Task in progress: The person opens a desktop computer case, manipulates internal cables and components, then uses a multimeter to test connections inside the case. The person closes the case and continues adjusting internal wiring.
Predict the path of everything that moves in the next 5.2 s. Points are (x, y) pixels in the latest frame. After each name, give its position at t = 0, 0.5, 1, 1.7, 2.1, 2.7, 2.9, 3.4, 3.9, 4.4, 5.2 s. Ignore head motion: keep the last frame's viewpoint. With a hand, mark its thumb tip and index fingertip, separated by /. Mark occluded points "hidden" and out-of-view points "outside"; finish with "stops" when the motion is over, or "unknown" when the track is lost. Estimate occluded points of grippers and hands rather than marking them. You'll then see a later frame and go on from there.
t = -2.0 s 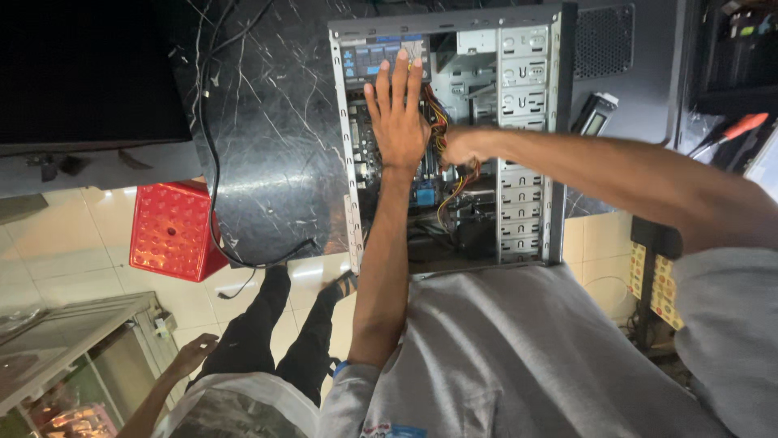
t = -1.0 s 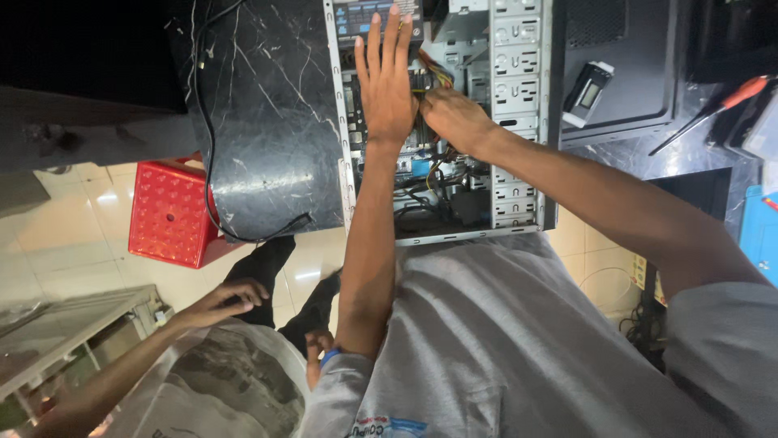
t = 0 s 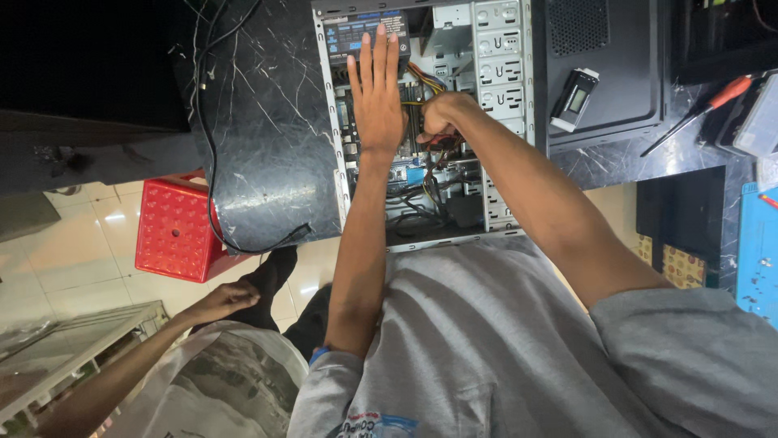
multicolored power cable with wide black connector: (438, 133) (440, 140) (439, 145) (439, 146) (436, 145) (437, 141) (436, 143) (433, 144) (437, 144) (435, 139) (426, 115)
left hand: (372, 92)/(396, 42) (379, 96)/(394, 41) (374, 101)/(395, 48) (414, 161)/(397, 87) (424, 175)/(400, 89) (420, 179)/(404, 86) (420, 178)/(401, 88) (406, 166)/(398, 92) (411, 172)/(399, 93) (408, 159)/(402, 89) (422, 182)/(404, 89)
right hand: (418, 153)/(436, 130) (426, 148)/(432, 149) (432, 154)/(435, 145) (425, 145)/(437, 146) (426, 144)/(437, 143) (428, 144)/(434, 142) (427, 144)/(437, 140) (422, 149)/(432, 145) (418, 151)/(430, 140) (423, 133)/(422, 137) (411, 125)/(428, 117)

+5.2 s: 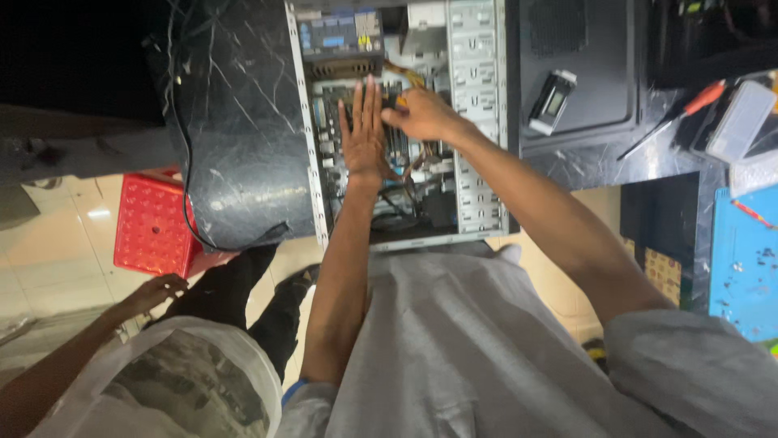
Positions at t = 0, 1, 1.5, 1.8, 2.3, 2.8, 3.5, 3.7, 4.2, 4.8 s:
multicolored power cable with wide black connector: (401, 112) (407, 103) (387, 154) (372, 150) (362, 149) (357, 143) (358, 139) (368, 140) (397, 154) (408, 130)
yellow and black CPU power cable: (367, 86) (367, 86) (367, 86) (331, 99) (323, 103) (323, 99) (324, 92) (349, 94) (395, 132) (416, 100)
left hand: (400, 179)/(381, 85) (414, 123)/(399, 94) (407, 169)/(398, 153) (366, 154)/(357, 141) (355, 153)/(348, 144) (350, 149)/(345, 141) (358, 161)/(341, 139) (354, 141)/(348, 129) (408, 160)/(390, 157) (413, 147)/(411, 126)
right hand: (386, 122)/(404, 114) (396, 133)/(398, 98) (387, 144)/(382, 134) (345, 116)/(337, 99) (333, 104)/(334, 113) (338, 104)/(322, 95) (341, 111)/(346, 114) (353, 104)/(352, 96) (418, 154)/(404, 149) (428, 138)/(421, 122)

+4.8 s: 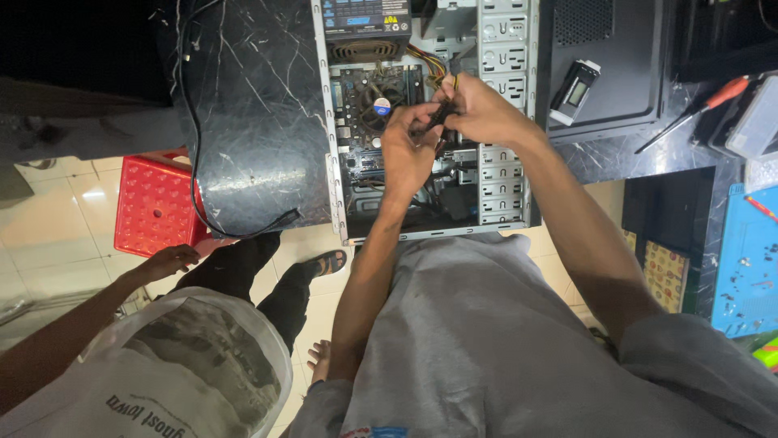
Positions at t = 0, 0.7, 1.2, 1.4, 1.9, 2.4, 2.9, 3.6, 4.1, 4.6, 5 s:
black power supply tester with LCD: (575, 91) (575, 91) (575, 91) (584, 85) (579, 78) (475, 45) (433, 67) (389, 71) (375, 75) stops
multicolored power cable with wide black connector: (435, 118) (439, 91) (446, 100) (446, 107) (455, 93) (449, 72) (418, 94) (440, 110) (434, 115) (431, 94) (428, 96)
yellow and black CPU power cable: (453, 85) (455, 65) (439, 68) (439, 68) (439, 68) (439, 68) (439, 68) hidden hidden hidden hidden
left hand: (439, 136)/(439, 114) (436, 109)/(429, 93) (449, 107)/(450, 92) (447, 115)/(450, 100) (458, 86)/(454, 84) (434, 78)/(445, 49) (458, 110)/(415, 67) (389, 50)/(403, 39) (377, 56)/(377, 27) (372, 53)/(369, 30) (370, 46)/(374, 34)
right hand: (456, 126)/(451, 109) (436, 128)/(440, 63) (512, 106)/(515, 72) (576, 72)/(612, 63) (570, 73)/(611, 79) (506, 34)/(510, 30) (448, 55)/(429, 67) (439, 120)/(448, 89) (430, 127)/(430, 116) (432, 109)/(434, 127) (428, 109)/(427, 123)

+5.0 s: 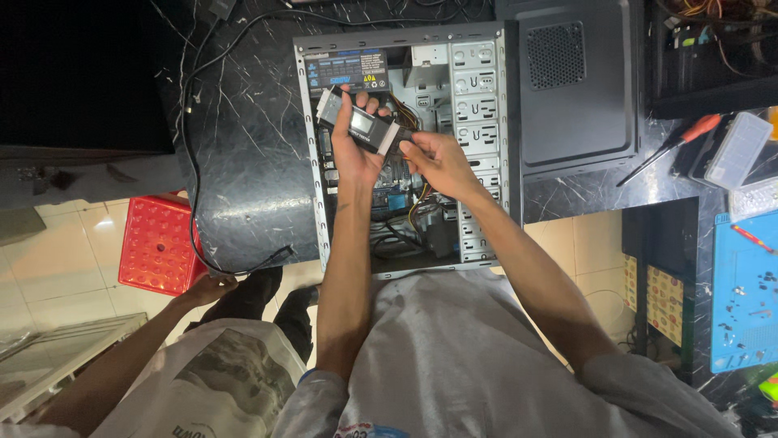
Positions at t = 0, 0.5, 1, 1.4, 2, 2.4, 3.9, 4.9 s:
black power supply tester with LCD: (359, 122) (356, 119) (361, 117) (369, 111) (368, 107) (371, 110) (376, 98) (379, 91)
multicolored power cable with wide black connector: (404, 140) (403, 137) (409, 136) (412, 131) (413, 123) (414, 126) (418, 121) (414, 127)
left hand: (347, 99)/(350, 88) (332, 97)/(350, 100) (309, 103)/(354, 108) (344, 98)/(357, 108) (343, 99)/(356, 105) (345, 96)/(359, 104) (353, 91)/(365, 97) (362, 66)/(376, 80)
right hand: (404, 152)/(405, 165) (404, 149)/(402, 150) (406, 145)/(401, 142) (408, 139)/(402, 132) (408, 133)/(402, 119) (411, 135)/(405, 125) (410, 135)/(418, 157) (415, 131)/(416, 168)

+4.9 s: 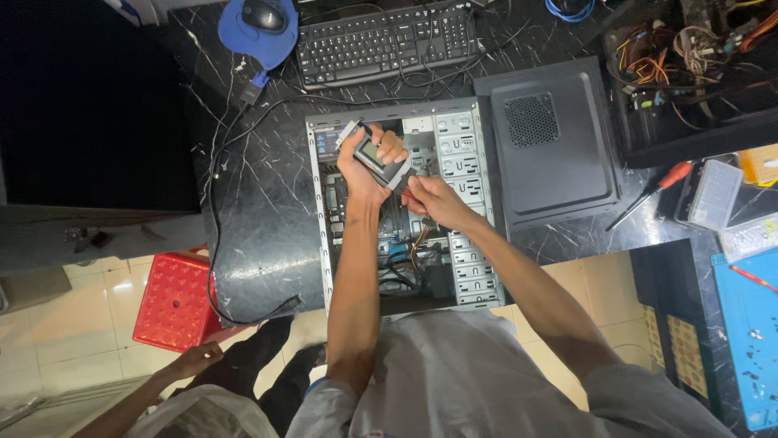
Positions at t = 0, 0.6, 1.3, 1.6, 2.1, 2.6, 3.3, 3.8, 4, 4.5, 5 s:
black power supply tester with LCD: (374, 155) (365, 153) (373, 144) (373, 154) (370, 167) (370, 171) (419, 168) (415, 187) (415, 194) (406, 198) (405, 199)
multicolored power cable with wide black connector: (407, 183) (398, 183) (403, 176) (405, 187) (399, 198) (401, 203) (421, 211) (420, 225) (423, 231) stops
yellow and black CPU power cable: hidden hidden hidden hidden hidden hidden (365, 181) (380, 186) (379, 171) (379, 153) (378, 151)
left hand: (361, 136)/(373, 147) (351, 135)/(362, 146) (363, 130)/(372, 141) (369, 144)/(376, 151) (362, 156)/(370, 163) (377, 165)/(380, 166) (356, 197)/(356, 180) (385, 193)/(386, 191) (377, 175)/(381, 163) (384, 163)/(384, 151) (390, 161)/(384, 156)
right hand: (408, 186)/(411, 217) (400, 174)/(399, 213) (389, 196)/(406, 213) (390, 203)/(410, 216) (393, 206)/(402, 232) (396, 206)/(398, 212) (419, 193)/(423, 178) (413, 213)/(414, 191) (407, 225)/(406, 206) (402, 229)/(403, 222) (400, 228)/(402, 221)

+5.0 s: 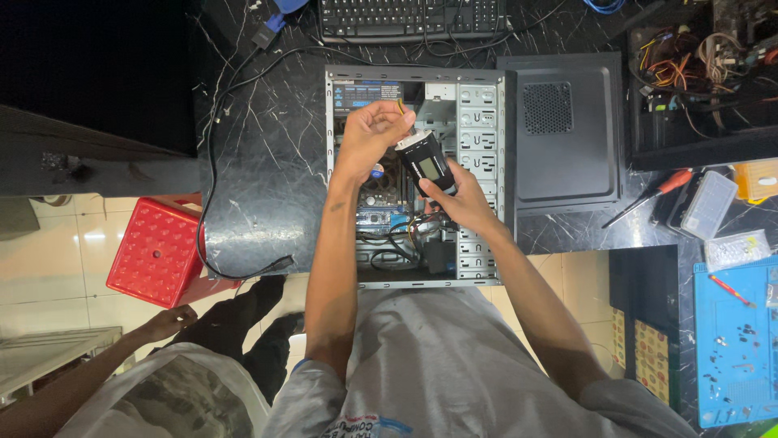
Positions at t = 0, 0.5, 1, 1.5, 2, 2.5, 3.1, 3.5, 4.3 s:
left hand: (416, 123)/(409, 119) (417, 122)/(410, 120) (418, 117)/(415, 115) (417, 116)/(413, 115) (417, 116)/(413, 115) (417, 118)/(414, 116) (423, 119)/(416, 116) (420, 125)/(415, 121) (429, 131)/(424, 123)
right hand: (417, 194)/(420, 187) (421, 187)/(420, 187) (421, 181)/(422, 184) (421, 180)/(421, 181) (421, 183)/(420, 184) (421, 183)/(424, 186) (425, 182)/(426, 182) (425, 185)/(426, 184) (424, 183)/(427, 173)

